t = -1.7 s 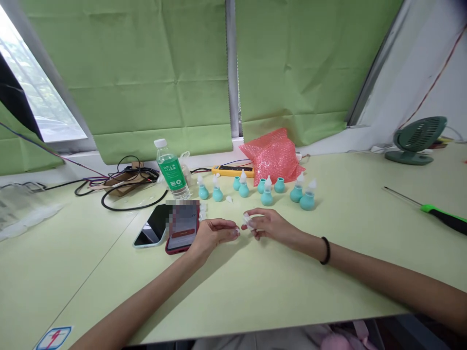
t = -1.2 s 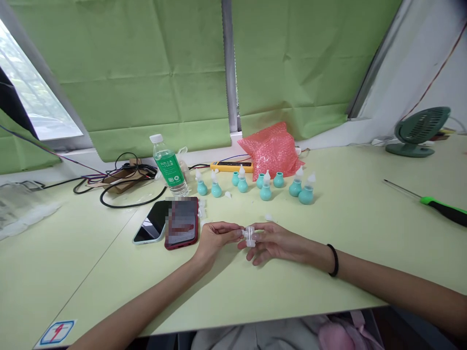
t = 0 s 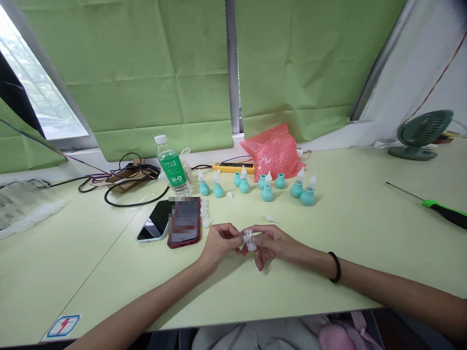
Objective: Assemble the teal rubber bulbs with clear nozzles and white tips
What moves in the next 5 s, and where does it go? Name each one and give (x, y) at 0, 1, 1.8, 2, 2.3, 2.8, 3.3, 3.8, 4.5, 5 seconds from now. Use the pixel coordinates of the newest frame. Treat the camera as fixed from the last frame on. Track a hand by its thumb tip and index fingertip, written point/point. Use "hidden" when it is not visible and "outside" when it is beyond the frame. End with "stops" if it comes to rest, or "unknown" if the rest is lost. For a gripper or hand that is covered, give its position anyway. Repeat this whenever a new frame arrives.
teal rubber bulb: (237, 180) (237, 180) (237, 180) (237, 180) (237, 180) (252, 197) (242, 236) (244, 244) (247, 251) (253, 255)
clear plastic nozzle: (250, 240) (253, 241) (265, 238) (276, 226) (279, 228) (273, 225) (258, 225) (260, 237) (260, 243) (268, 248)
left hand: (248, 240)/(241, 243) (248, 234)/(255, 233) (253, 212)/(259, 207) (237, 170)/(238, 164) (243, 177)/(242, 172) (250, 202)/(249, 194) (249, 237)/(248, 233) (258, 248)/(253, 244) (254, 253)/(249, 250) (263, 263)/(256, 254)
right hand: (252, 239)/(240, 235) (254, 236)/(250, 244) (265, 229)/(257, 238) (274, 219)/(264, 223) (277, 221)/(270, 223) (272, 223)/(271, 220) (263, 231)/(262, 224) (266, 242)/(260, 235) (265, 250)/(256, 245) (263, 229)/(262, 242)

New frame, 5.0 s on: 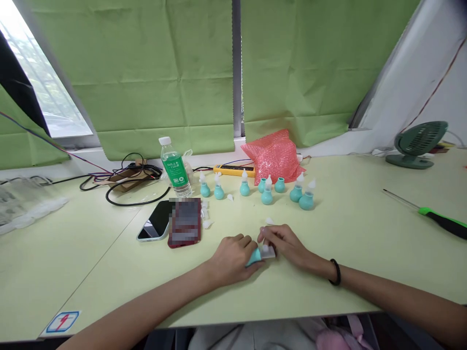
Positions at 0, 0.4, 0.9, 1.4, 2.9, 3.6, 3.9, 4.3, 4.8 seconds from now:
teal rubber bulb: (253, 257) (245, 250) (225, 254) (226, 240) (238, 256) (253, 205) (255, 193) stops
clear plastic nozzle: (267, 251) (258, 243) (240, 244) (240, 233) (248, 249) (253, 191) (254, 182) stops
clear plastic nozzle: (205, 214) (205, 214) (205, 214) (205, 214) (205, 214) (204, 213) (203, 212) (217, 221) (237, 233)
white silicone tip: (207, 225) (207, 225) (205, 225) (257, 232) (256, 246) (253, 183) (252, 176) (252, 178) (255, 179)
left hand: (262, 265)/(255, 257) (259, 254)/(252, 258) (241, 253)/(238, 254) (244, 237)/(246, 234) (251, 255)/(250, 247) (215, 207)/(217, 197) (208, 215)/(204, 208) (205, 217)/(209, 214) (227, 229)/(239, 229)
right hand: (263, 232)/(261, 245) (262, 249)/(257, 244) (209, 228)/(207, 220) (262, 236)/(258, 233) (262, 250)/(254, 247) (252, 178)/(254, 184) (253, 170)/(257, 176) (254, 174)/(258, 179) (252, 205)/(253, 206)

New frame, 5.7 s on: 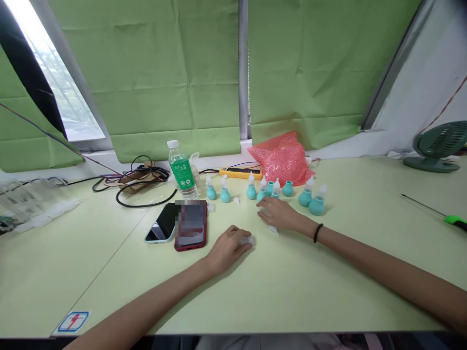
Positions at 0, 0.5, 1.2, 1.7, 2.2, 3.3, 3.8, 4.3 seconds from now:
clear plastic nozzle: (247, 240) (246, 239) (246, 241) (247, 240) (246, 239) (243, 234) (247, 236) (241, 231)
left hand: (250, 245)/(253, 237) (247, 245)/(248, 232) (250, 246)/(249, 237) (249, 247)/(244, 233) (250, 245)/(244, 230) (246, 235)/(243, 233) (248, 239)/(242, 239) (245, 236)/(246, 223)
right hand: (262, 214)/(260, 210) (261, 214)/(259, 219) (250, 240)/(244, 239) (251, 238)/(241, 237) (251, 244)/(238, 237) (260, 256)/(251, 240) unknown

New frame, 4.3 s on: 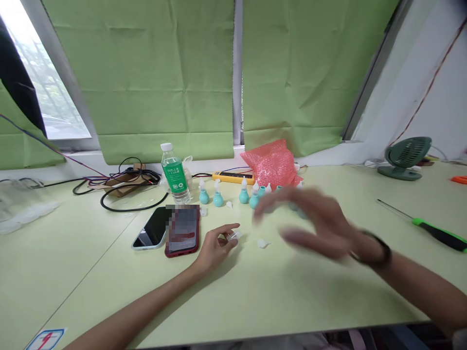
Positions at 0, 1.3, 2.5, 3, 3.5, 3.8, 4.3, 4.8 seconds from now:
teal rubber bulb: hidden (258, 235) (264, 254) (284, 248) (287, 236) (281, 237) (279, 253) (278, 253)
clear plastic nozzle: (234, 235) (237, 236) (251, 260) (265, 239) (273, 225) (262, 233) (263, 248) (263, 249)
white silicone tip: (229, 204) (229, 204) (229, 204) (229, 204) (242, 219) (250, 229) (253, 243) (253, 247)
left hand: (238, 240)/(239, 227) (242, 242)/(241, 231) (247, 268)/(259, 257) (222, 217)/(223, 208) (237, 210)/(237, 214) (252, 231)/(252, 225) (254, 247)/(257, 242) (254, 250)/(256, 252)
right hand: (273, 216)/(262, 215) (260, 240)/(252, 232) (258, 275)/(253, 263) (269, 247)/(268, 252) (274, 229)/(270, 233) (268, 240)/(266, 241) (269, 255)/(265, 246) (269, 257)/(266, 250)

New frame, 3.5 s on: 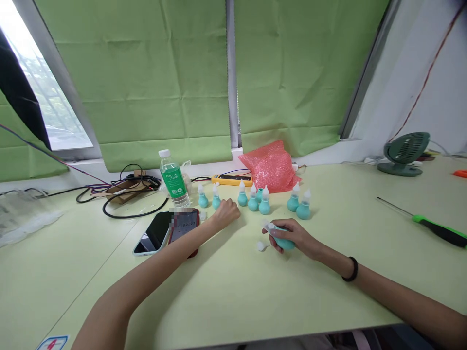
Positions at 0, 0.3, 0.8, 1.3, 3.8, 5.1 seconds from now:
teal rubber bulb: (284, 238) (279, 240) (276, 256) (276, 256) (281, 200) (281, 200)
teal rubber bulb: (260, 195) (260, 195) (260, 195) (260, 195) hidden (245, 228)
clear plastic nozzle: (269, 227) (259, 236) (260, 250) (261, 252) (283, 190) (283, 190)
white silicone tip: (239, 222) (248, 232) (251, 246) (252, 250) (283, 184) (283, 184)
left hand: (236, 213)/(236, 217) (249, 234)/(250, 228) (251, 250)/(254, 245) (251, 253)/(253, 255) (208, 215)/(214, 215) (224, 231)/(231, 221)
right hand: (271, 232)/(267, 235) (265, 243)/(264, 244) (267, 257)/(263, 249) (267, 259)/(264, 253) unknown

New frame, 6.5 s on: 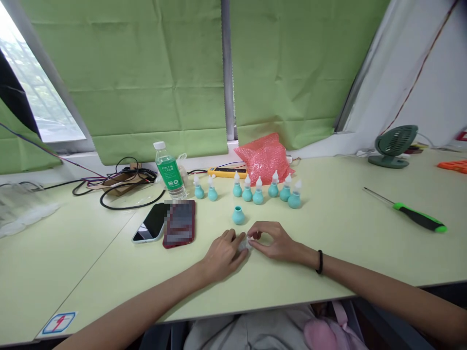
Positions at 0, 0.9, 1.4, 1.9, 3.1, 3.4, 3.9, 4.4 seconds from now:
clear plastic nozzle: (245, 244) (243, 243) (242, 242) (241, 241) (242, 241) (242, 241) (241, 237) (231, 225)
left hand: (247, 251)/(248, 237) (245, 246)/(246, 242) (245, 246)/(244, 243) (244, 245)/(244, 244) (243, 242)/(243, 244) (244, 243)/(243, 245) (246, 242)/(247, 233) (238, 232)/(232, 228)
right hand: (252, 242)/(249, 240) (250, 244)/(244, 241) (251, 244)/(242, 240) (250, 245)/(242, 245) (250, 244)/(241, 244) (251, 245)/(242, 245) (251, 242)/(245, 236) (247, 234)/(246, 209)

